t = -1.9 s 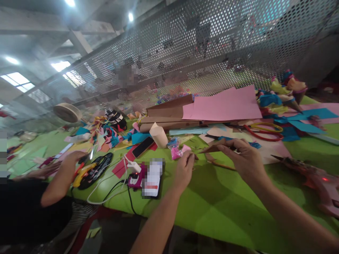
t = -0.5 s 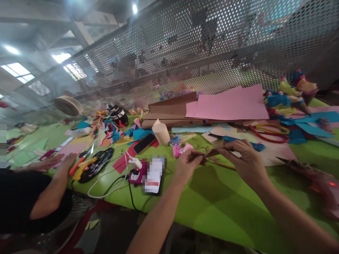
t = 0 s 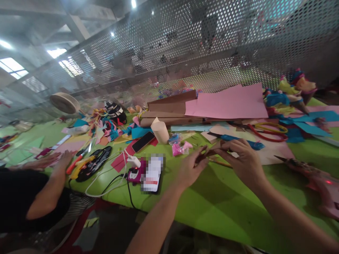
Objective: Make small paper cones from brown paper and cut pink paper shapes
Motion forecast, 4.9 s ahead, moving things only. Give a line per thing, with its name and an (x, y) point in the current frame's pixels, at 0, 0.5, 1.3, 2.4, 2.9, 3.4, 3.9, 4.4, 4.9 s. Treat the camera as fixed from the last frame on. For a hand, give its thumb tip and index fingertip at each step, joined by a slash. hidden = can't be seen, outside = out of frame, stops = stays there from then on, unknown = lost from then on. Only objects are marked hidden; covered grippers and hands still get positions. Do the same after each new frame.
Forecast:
brown paper cone: (211, 152) (212, 152) (210, 152) (206, 154) (204, 155) (205, 154) (206, 153) (207, 153) (213, 150)
left hand: (208, 158)/(208, 147) (208, 160)/(213, 153) (206, 157)/(210, 157) (210, 166)/(209, 150) (206, 163)/(205, 159) (209, 165)/(211, 157) (212, 162)/(212, 156) (212, 162)/(210, 161) (204, 154)/(205, 160)
right hand: (215, 148)/(217, 155) (209, 155)/(205, 158) (210, 152)/(208, 155) (204, 158)/(208, 165) (208, 158)/(206, 156) (206, 158)/(207, 160) (209, 155)/(209, 158) (208, 155)/(210, 160) (219, 146)/(220, 150)

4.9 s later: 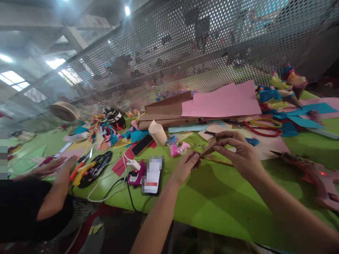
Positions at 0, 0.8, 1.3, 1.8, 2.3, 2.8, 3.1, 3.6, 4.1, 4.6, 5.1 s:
brown paper cone: (208, 149) (208, 148) (206, 151) (207, 146) (194, 141) (201, 142) (205, 146) (205, 147) (207, 147) (208, 148) (208, 151)
left hand: (200, 154)/(202, 160) (202, 155)/(203, 159) (200, 154)/(205, 157) (197, 152)/(198, 159) (190, 147)/(191, 154) (195, 148)/(191, 154) (197, 152)/(197, 154) (194, 147)/(195, 153) (200, 151)/(197, 155) (204, 153)/(200, 157) (201, 157)/(203, 157)
right hand: (214, 145)/(215, 149) (215, 144)/(215, 147) (211, 148)/(210, 151) (222, 139)/(215, 141) (223, 135)/(217, 139) (215, 141)/(212, 139) (205, 146)/(206, 148) (212, 142)/(212, 145) stops

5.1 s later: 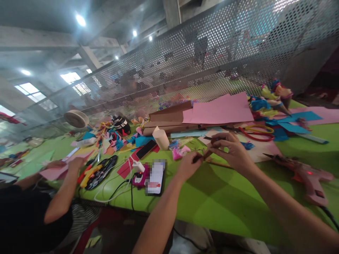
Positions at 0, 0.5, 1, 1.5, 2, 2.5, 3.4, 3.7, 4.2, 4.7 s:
brown paper cone: (207, 153) (209, 151) (208, 151) (210, 150) (209, 151) (211, 149) (207, 152) (207, 150) (207, 153) (207, 163)
left hand: (201, 159)/(203, 160) (203, 158)/(206, 160) (203, 156)/(205, 157) (206, 154)/(208, 159) (205, 159)/(205, 161) (208, 156)/(206, 155) (207, 155)/(208, 154) (205, 155)/(206, 154) (200, 156)/(200, 144) (207, 165)/(211, 148)
right hand: (210, 147)/(211, 149) (213, 143)/(212, 146) (214, 143)/(212, 146) (213, 143)/(213, 146) (211, 145)/(210, 147) (214, 143)/(213, 147) (210, 148)/(208, 150) (212, 146)/(209, 147) (209, 151)/(209, 154) (208, 161)/(208, 164)

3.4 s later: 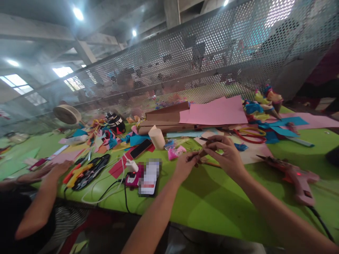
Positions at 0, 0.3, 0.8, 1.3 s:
brown paper cone: (203, 152) (203, 150) (203, 153) (203, 163)
left hand: (203, 156)/(204, 155) (200, 155)/(202, 155) (196, 156)/(196, 144) (202, 165)/(207, 148)
right hand: (206, 148)/(204, 151) (208, 146)/(205, 147) (205, 151)/(205, 154) (203, 161)/(204, 164)

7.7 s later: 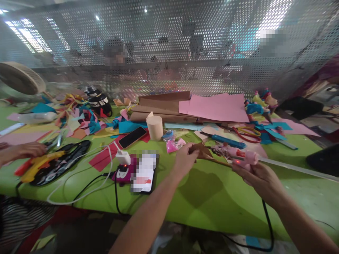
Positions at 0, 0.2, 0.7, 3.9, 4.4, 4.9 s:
pink hot glue gun: (239, 156) (237, 156) (239, 156) (295, 164) (297, 167) (299, 170)
left hand: (198, 151)/(199, 152) (197, 151)/(198, 151) (197, 150)/(198, 151) (200, 147)/(197, 147) (201, 148)/(199, 148) (203, 150)/(201, 145)
right hand: (229, 164)/(237, 174) (229, 165)/(239, 177) (229, 164)/(239, 175) (289, 162)/(289, 177) (264, 161)/(255, 157) (214, 152)/(209, 149)

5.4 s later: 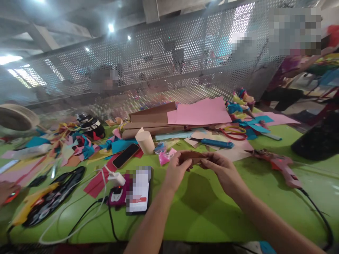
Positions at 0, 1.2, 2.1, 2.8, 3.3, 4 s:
brown paper cone: (193, 157) (192, 159) (194, 161) (196, 163) (198, 163) (196, 169)
left hand: (193, 160)/(191, 155) (192, 160)/(190, 157) (192, 162)/(192, 157) (192, 162)/(194, 159) (187, 170)/(197, 154) (198, 166)/(197, 161)
right hand: (202, 160)/(200, 156) (200, 161)/(198, 157) (202, 163)/(200, 156) (200, 166)/(196, 158) (206, 164)/(202, 156) (202, 169)/(198, 163)

